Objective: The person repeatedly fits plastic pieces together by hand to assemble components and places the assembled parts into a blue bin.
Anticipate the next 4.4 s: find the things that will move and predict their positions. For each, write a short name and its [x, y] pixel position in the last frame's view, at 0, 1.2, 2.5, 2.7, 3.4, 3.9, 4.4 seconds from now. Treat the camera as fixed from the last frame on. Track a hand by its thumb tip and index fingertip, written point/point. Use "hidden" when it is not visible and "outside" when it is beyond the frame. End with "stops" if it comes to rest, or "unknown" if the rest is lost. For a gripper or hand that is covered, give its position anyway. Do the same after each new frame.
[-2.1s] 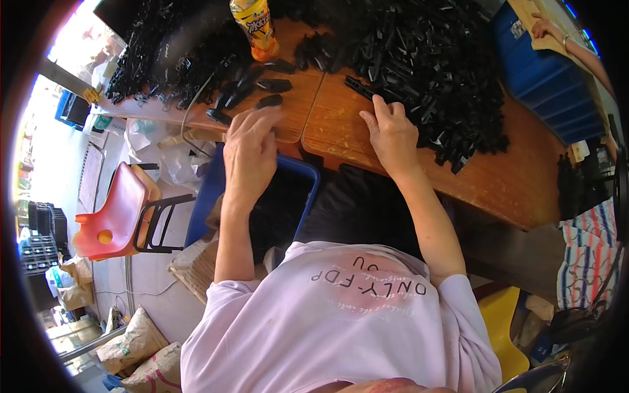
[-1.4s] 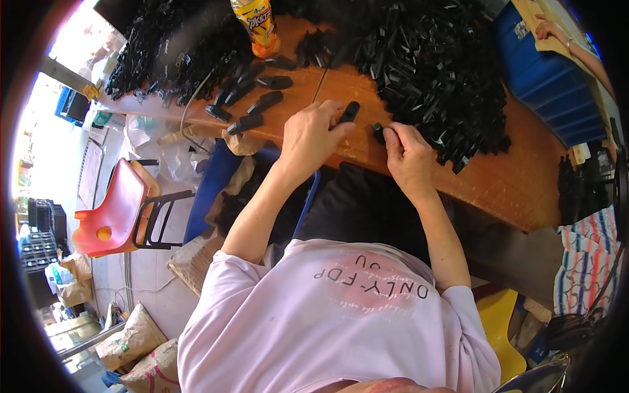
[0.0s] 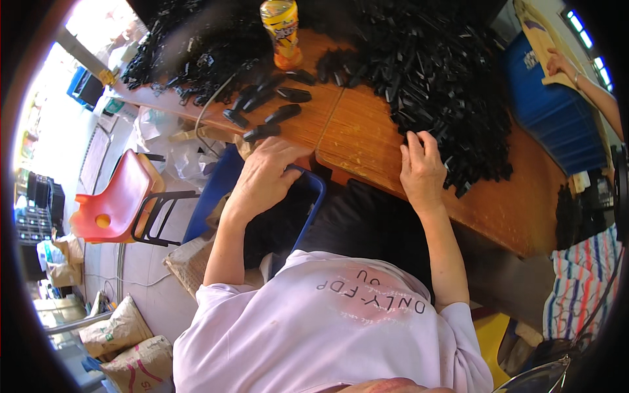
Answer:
long black plastic shell: hidden [345, 112] [371, 167] [368, 164] [362, 170] hidden hidden
small black plastic insert: [408, 140] [381, 153] [390, 173] [381, 165] hidden hidden hidden
long black plastic shell: hidden hidden [321, 134] [321, 134] [321, 134] [321, 134] [361, 149]
small black plastic insert: hidden [378, 135] [378, 135] [378, 135] [378, 135] [369, 135] [379, 157]
left hand: [299, 166]/[311, 149] [328, 121]/[337, 102] [367, 169]/[374, 157] [369, 169]/[378, 149] [355, 175]/[362, 148] [306, 168]/[302, 143] [352, 158]/[360, 140]
right hand: [402, 147]/[409, 133] [386, 160]/[385, 151] [392, 180]/[395, 169] [383, 174]/[386, 168] [395, 150]/[393, 141] [367, 141]/[368, 125] [383, 165]/[387, 154]

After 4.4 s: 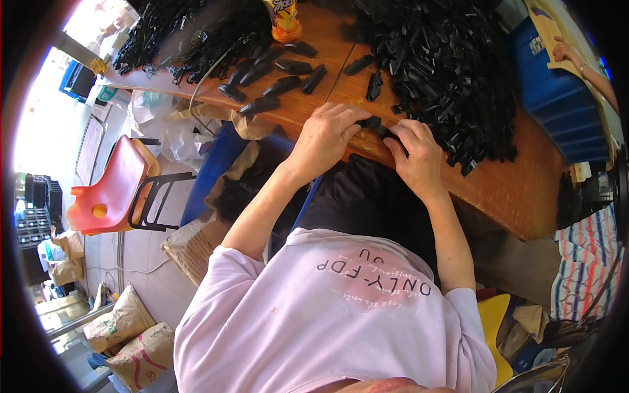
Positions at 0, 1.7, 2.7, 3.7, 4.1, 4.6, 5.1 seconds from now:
long black plastic shell: [314, 79] [348, 115] [351, 126] hidden hidden hidden hidden
small black plastic insert: hidden [390, 132] [377, 136] hidden hidden hidden hidden
long black plastic shell: [374, 85] [374, 85] [374, 85] [374, 90] [369, 118] [351, 134] [342, 128]
small black plastic insert: hidden hidden hidden [397, 123] [402, 134] [372, 143] hidden
left hand: [357, 132]/[366, 113] [333, 132]/[348, 117] [350, 130]/[362, 116] [375, 97]/[379, 80] [355, 117]/[363, 100] [343, 139]/[355, 128] [339, 136]/[352, 113]
right hand: [388, 140]/[393, 128] [392, 136]/[396, 128] [383, 144]/[387, 136] [400, 129]/[402, 118] [406, 139]/[411, 133] [374, 153]/[383, 151] [355, 142]/[369, 137]

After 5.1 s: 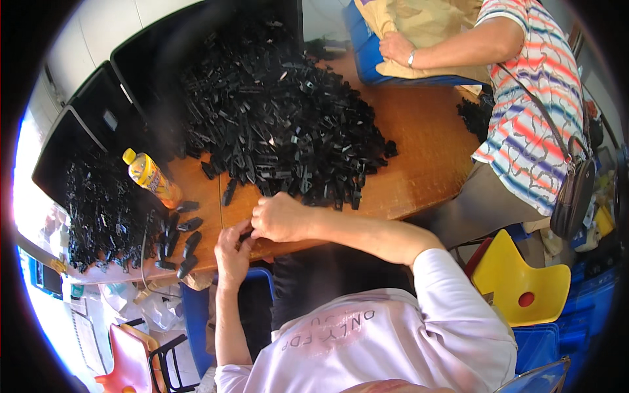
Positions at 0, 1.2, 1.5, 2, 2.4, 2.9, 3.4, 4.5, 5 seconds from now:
brown paper sack: [432, 25] [420, 5] [411, 7] [417, 13] [410, 18] [406, 16] [394, 19] [385, 24] [399, 28]
long black plastic shell: [246, 235] [261, 247] [261, 249] [264, 247] stops
left hand: [248, 242]/[243, 221] [258, 255]/[253, 240] [257, 255]/[254, 241] [259, 254]/[256, 240] [256, 255]/[253, 241] [258, 256]/[253, 242] [258, 255]/[252, 240] [259, 262]/[252, 247] [258, 260]/[254, 242]
right hand: [256, 237]/[263, 226] outside [355, 3]/outside [368, 8]/outside [366, 9]/[370, 6] [363, 1]/[368, 1] [354, 13]/outside [337, 23]/[351, 16] [365, 14]/outside

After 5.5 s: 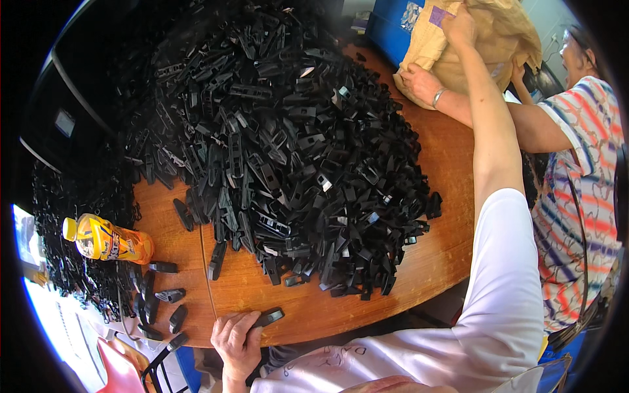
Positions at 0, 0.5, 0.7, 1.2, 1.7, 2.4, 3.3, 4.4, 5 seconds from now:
brown paper sack: [474, 49] [477, 52] [482, 55] [497, 72] [520, 119] [558, 309] stops
long black plastic shell: [266, 318] [266, 317] [266, 315] [261, 310] [257, 305] [256, 299] [255, 306] [256, 298] [257, 298]
right hand: [450, 14]/[455, 8] [450, 24]/[465, 22] [450, 29]/[466, 29] [447, 51]/[465, 48] [430, 78]/[451, 70] [424, 174]/[430, 158] [419, 92]/[404, 94] [447, 174]/[446, 166] [444, 174]/[446, 169]

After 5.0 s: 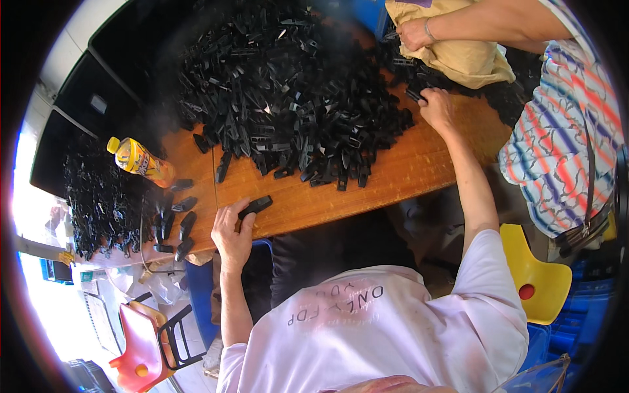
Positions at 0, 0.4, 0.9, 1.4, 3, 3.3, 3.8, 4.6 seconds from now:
long black plastic shell: [223, 166] [223, 166] [223, 166] [226, 162] [260, 204] [261, 199] hidden hidden
small black plastic insert: hidden hidden hidden [345, 176] [282, 197] [274, 194] hidden hidden
small black plastic insert: hidden hidden hidden hidden hidden hidden [315, 156] [286, 171]
left hand: [250, 215]/[245, 201] [243, 217]/[237, 203] [204, 274]/[197, 265] [227, 168]/[222, 155] [264, 207]/[259, 191] [262, 203]/[258, 187] [214, 223]/[210, 205] [250, 146]/[247, 127]
right hand: [423, 100]/[424, 96] [412, 116]/[408, 104] [401, 119]/[402, 110] [342, 186]/[346, 177] [289, 199]/[290, 190] [276, 199]/[281, 193] [312, 167]/[305, 157] [293, 167]/[292, 164]

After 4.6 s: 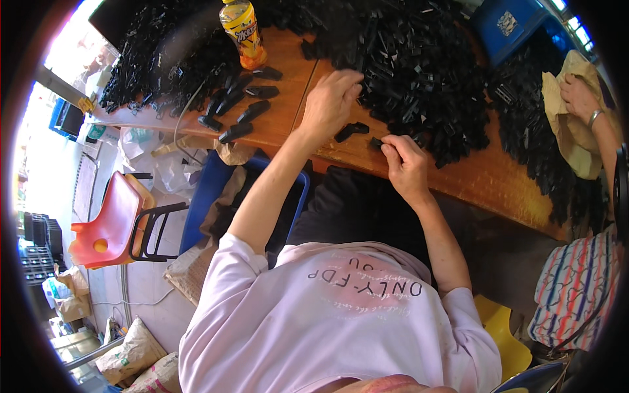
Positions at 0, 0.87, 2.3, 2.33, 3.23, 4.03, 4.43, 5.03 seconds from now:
long black plastic shell: hidden [326, 115] [314, 159] [304, 161] hidden hidden hidden hidden
small black plastic insert: [377, 143] [333, 142] hidden hidden hidden hidden hidden hidden
long black plastic shell: hidden [313, 96] [313, 96] [313, 96] [324, 133] [321, 138] [322, 140] hidden
small black plastic insert: hidden hidden [344, 118] [344, 118] [353, 137] [345, 146] [345, 147] hidden
left hand: [355, 95]/[363, 75] [322, 118]/[320, 109] [302, 161]/[310, 139] [293, 165]/[302, 143] [318, 133]/[318, 115] [325, 144]/[332, 128] [325, 147]/[332, 128] [267, 158]/[276, 138]
right hand: [386, 145]/[387, 140] [337, 149]/[341, 142] [337, 144]/[341, 136] [338, 141]/[342, 131] [343, 138]/[357, 127] [350, 152]/[354, 145] [352, 155]/[355, 149] [362, 137]/[367, 123]

